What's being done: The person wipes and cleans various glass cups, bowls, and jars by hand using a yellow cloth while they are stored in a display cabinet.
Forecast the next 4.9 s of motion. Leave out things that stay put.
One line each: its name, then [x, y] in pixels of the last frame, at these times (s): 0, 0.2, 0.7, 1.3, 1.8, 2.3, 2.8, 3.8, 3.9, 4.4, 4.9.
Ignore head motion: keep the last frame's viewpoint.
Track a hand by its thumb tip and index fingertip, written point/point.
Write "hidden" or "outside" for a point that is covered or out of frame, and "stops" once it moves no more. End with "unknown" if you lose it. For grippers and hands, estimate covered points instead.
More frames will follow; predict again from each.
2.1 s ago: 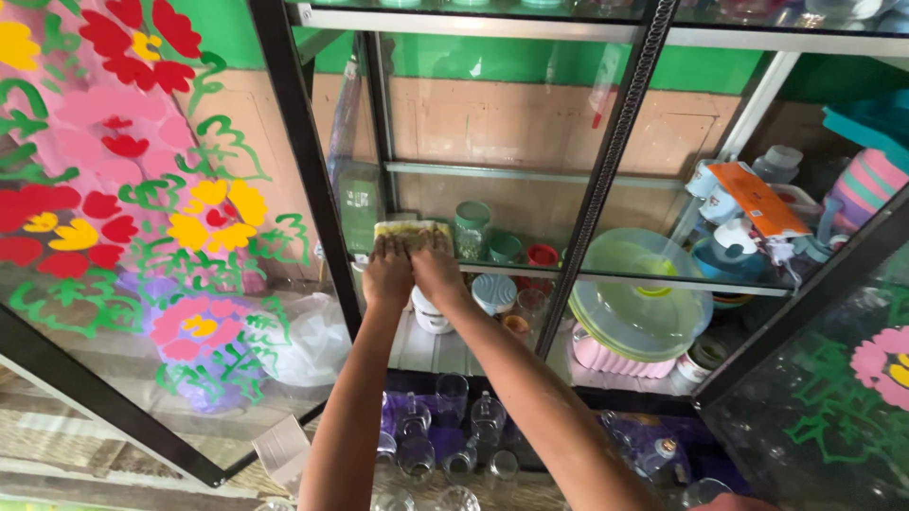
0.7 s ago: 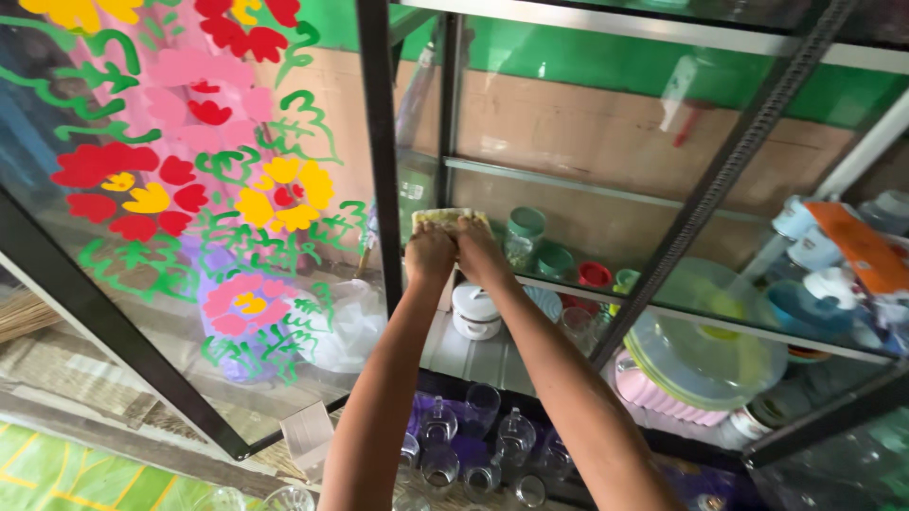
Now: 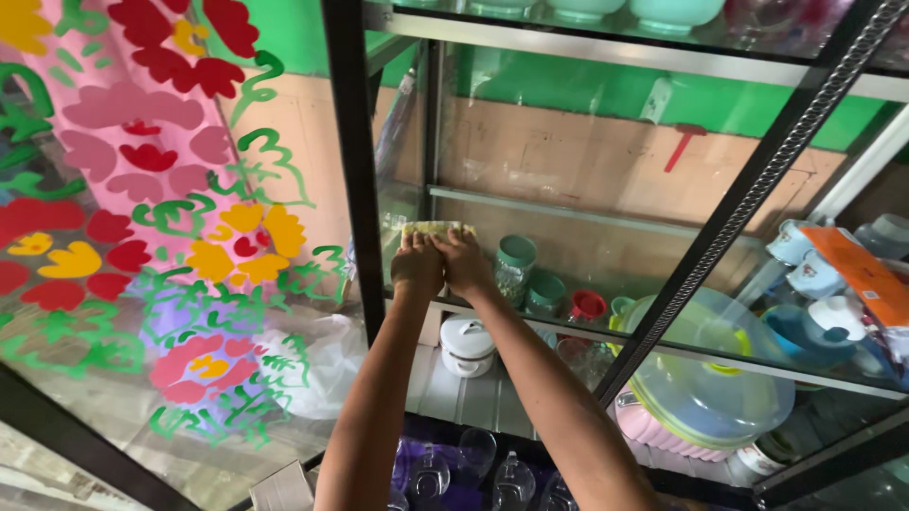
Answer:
yellow and white cloth: [438, 233] [450, 235] [533, 265] [551, 274] [543, 255] [541, 242] [540, 261] [449, 266] [445, 266] [433, 251] [440, 236]
left hand: [438, 261]/[426, 234] [447, 264]/[439, 236] [522, 295]/[515, 267] [532, 305]/[531, 283] [534, 296]/[527, 260] [534, 275]/[527, 245] [529, 291]/[523, 265] [439, 299]/[430, 278] [431, 291]/[426, 279] [425, 274]/[415, 250] [437, 260]/[428, 236]
right hand: [443, 260]/[430, 234] [456, 259]/[445, 238] [538, 292]/[527, 270] [557, 302]/[542, 278] [542, 287]/[538, 260] [542, 271]/[535, 246] [548, 290]/[535, 266] [452, 298]/[450, 265] [455, 294]/[450, 265] [441, 271]/[421, 250] [451, 268]/[432, 237]

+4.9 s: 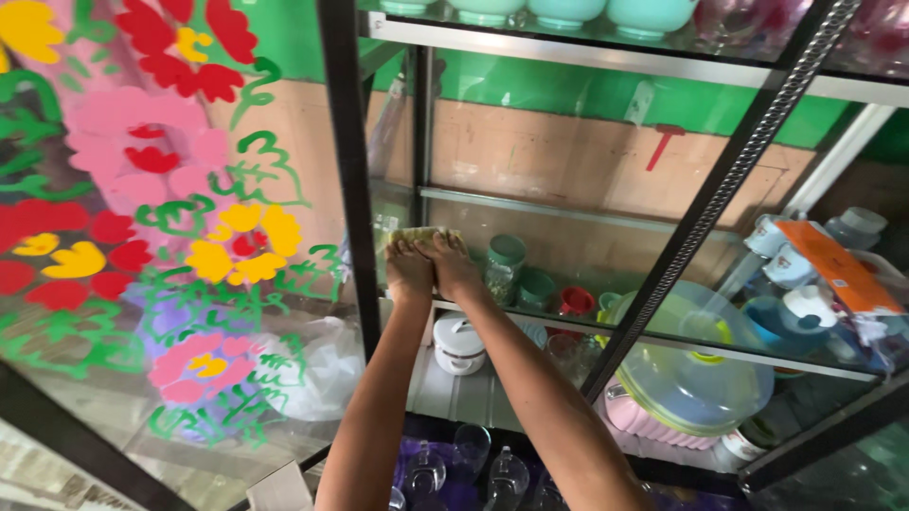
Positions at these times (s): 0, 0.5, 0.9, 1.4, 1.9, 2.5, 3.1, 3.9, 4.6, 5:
yellow and white cloth: [423, 238] [508, 244] [549, 264] [509, 280] [519, 283] [585, 303] [733, 340] [773, 328] [746, 327] [715, 315]
left hand: [421, 262]/[411, 239] [495, 264]/[491, 245] [530, 285]/[529, 265] [486, 301]/[485, 286] [499, 310]/[497, 281] [568, 326]/[566, 297] [720, 355]/[718, 341] [756, 350]/[746, 318] [723, 347]/[718, 318] [700, 337]/[690, 311]
right hand: [435, 269]/[415, 240] [511, 273]/[496, 243] [547, 298]/[541, 266] [509, 314]/[506, 278] [525, 321]/[521, 289] [603, 338]/[593, 305] [766, 366]/[746, 355] [821, 377]/[793, 336] [774, 365]/[757, 334] [760, 357]/[739, 324]

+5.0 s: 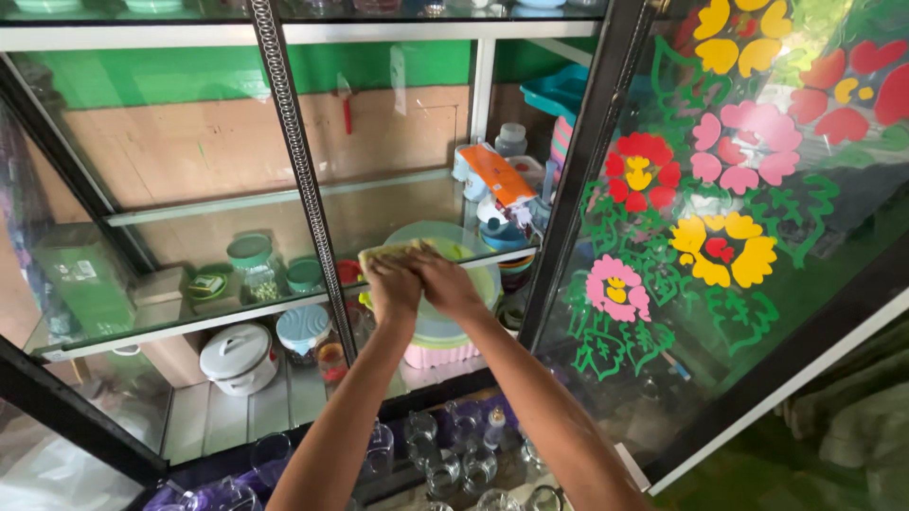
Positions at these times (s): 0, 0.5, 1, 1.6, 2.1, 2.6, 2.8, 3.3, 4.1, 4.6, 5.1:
yellow and white cloth: [395, 255] [447, 230] [359, 231] [435, 221] [382, 214] [403, 202] [411, 201] [446, 223] [425, 208] [395, 234] [375, 241]
left hand: [400, 277]/[388, 258] [449, 249]/[441, 231] [363, 257]/[345, 245] [436, 242]/[425, 225] [390, 238]/[375, 219] [415, 219]/[395, 205] [417, 218]/[400, 203] [448, 244]/[435, 226] [437, 224]/[417, 209] [408, 260]/[386, 237] [376, 263]/[361, 242]
right hand: [423, 277]/[401, 257] [462, 252]/[446, 233] [354, 252]/[337, 241] [444, 242]/[431, 225] [394, 233]/[381, 219] [424, 223]/[403, 205] [429, 220]/[410, 204] [467, 244]/[446, 220] [438, 223]/[419, 207] [410, 254]/[387, 235] [385, 267]/[365, 250]

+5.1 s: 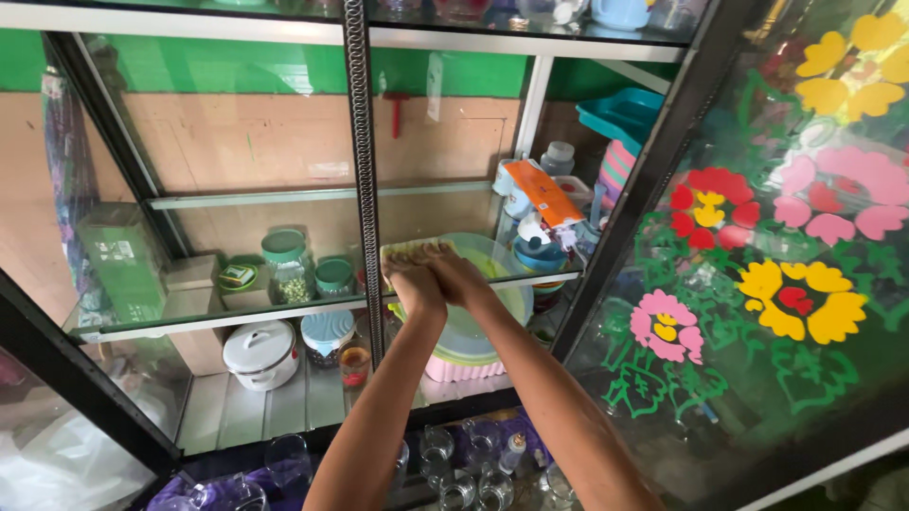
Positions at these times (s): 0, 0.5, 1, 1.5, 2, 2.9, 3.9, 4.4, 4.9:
yellow and white cloth: [416, 254] [408, 242] [408, 253] [466, 263] [491, 261] [494, 271] [293, 302] [198, 305] [238, 298]
left hand: [415, 276]/[401, 253] [409, 270]/[402, 264] [411, 281]/[396, 258] [473, 289]/[455, 268] [479, 281]/[472, 260] [488, 296]/[480, 270] [277, 325]/[270, 297] [168, 348]/[161, 312] [217, 335]/[206, 307]
right hand: [424, 281]/[405, 262] [398, 254]/[387, 245] [413, 273]/[397, 259] [483, 289]/[468, 265] [515, 293]/[495, 261] [522, 303]/[495, 273] [316, 332]/[279, 301] [213, 335]/[191, 307] [252, 332]/[230, 304]

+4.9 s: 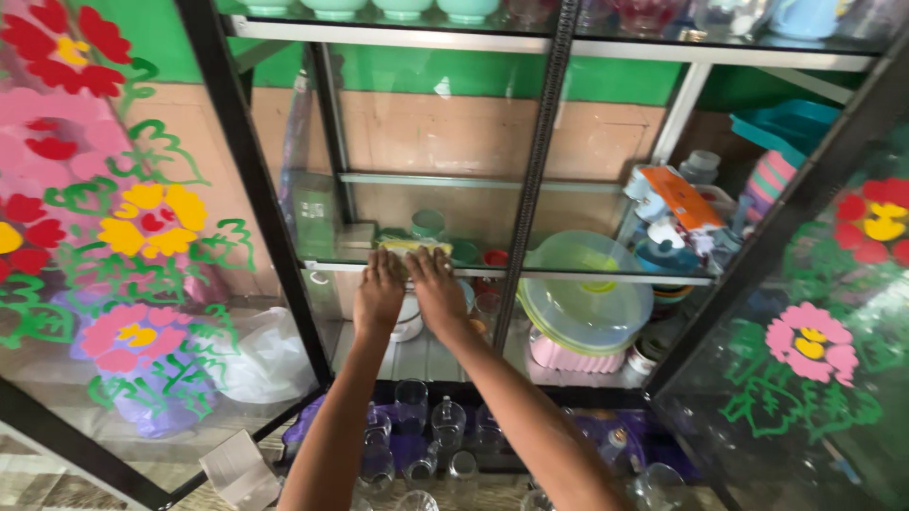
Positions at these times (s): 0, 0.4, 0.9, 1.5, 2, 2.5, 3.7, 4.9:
yellow and white cloth: [413, 251] [467, 254] [375, 250] [390, 333] [449, 440] [448, 507] outside [441, 409]
clear footed glass cup: [416, 502] [416, 502] [416, 502] [416, 502] [416, 502] [416, 502] outside [422, 440]
left hand: [391, 279]/[388, 255] [442, 277]/[439, 255] [348, 281]/[345, 256] [369, 339]/[370, 317] [427, 412]/[437, 399] [447, 463]/[452, 436] outside/[411, 498] [422, 448]/[413, 440]
right hand: [421, 279]/[410, 254] [472, 291]/[463, 256] [382, 281]/[369, 256] [414, 350]/[389, 322] [450, 430]/[444, 418] [444, 499]/[433, 473] outside/[436, 483] [441, 460]/[423, 405]

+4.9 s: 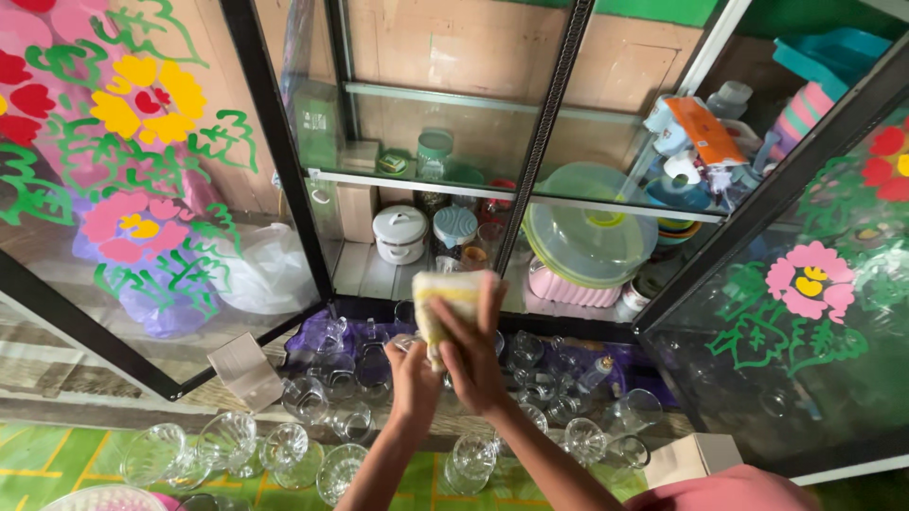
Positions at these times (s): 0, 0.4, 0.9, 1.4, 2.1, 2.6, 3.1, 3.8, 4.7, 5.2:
yellow and white cloth: [449, 305] [500, 283] [483, 255] [548, 269] [598, 270] [604, 277] [615, 273] [656, 273] [704, 281] [718, 287]
clear footed glass cup: [430, 331] [466, 285] [471, 244] [539, 256] [583, 278] [600, 290] [622, 291] [651, 286] [711, 286] [735, 294]
left hand: [426, 347]/[417, 341] [469, 337]/[441, 315] [442, 242]/[458, 223] [519, 255]/[509, 247] [554, 264]/[526, 253] [562, 260]/[552, 260] [572, 249]/[569, 251] [603, 256]/[601, 242] [638, 237]/[652, 240] [666, 234]/[659, 232]
right hand: [447, 351]/[431, 302] [492, 277]/[527, 246] [469, 264]/[495, 209] [532, 288]/[568, 240] [587, 283]/[598, 245] [596, 290]/[600, 256] [621, 286]/[620, 251] [665, 271]/[679, 240] [688, 296]/[707, 259] [702, 296]/[724, 263]

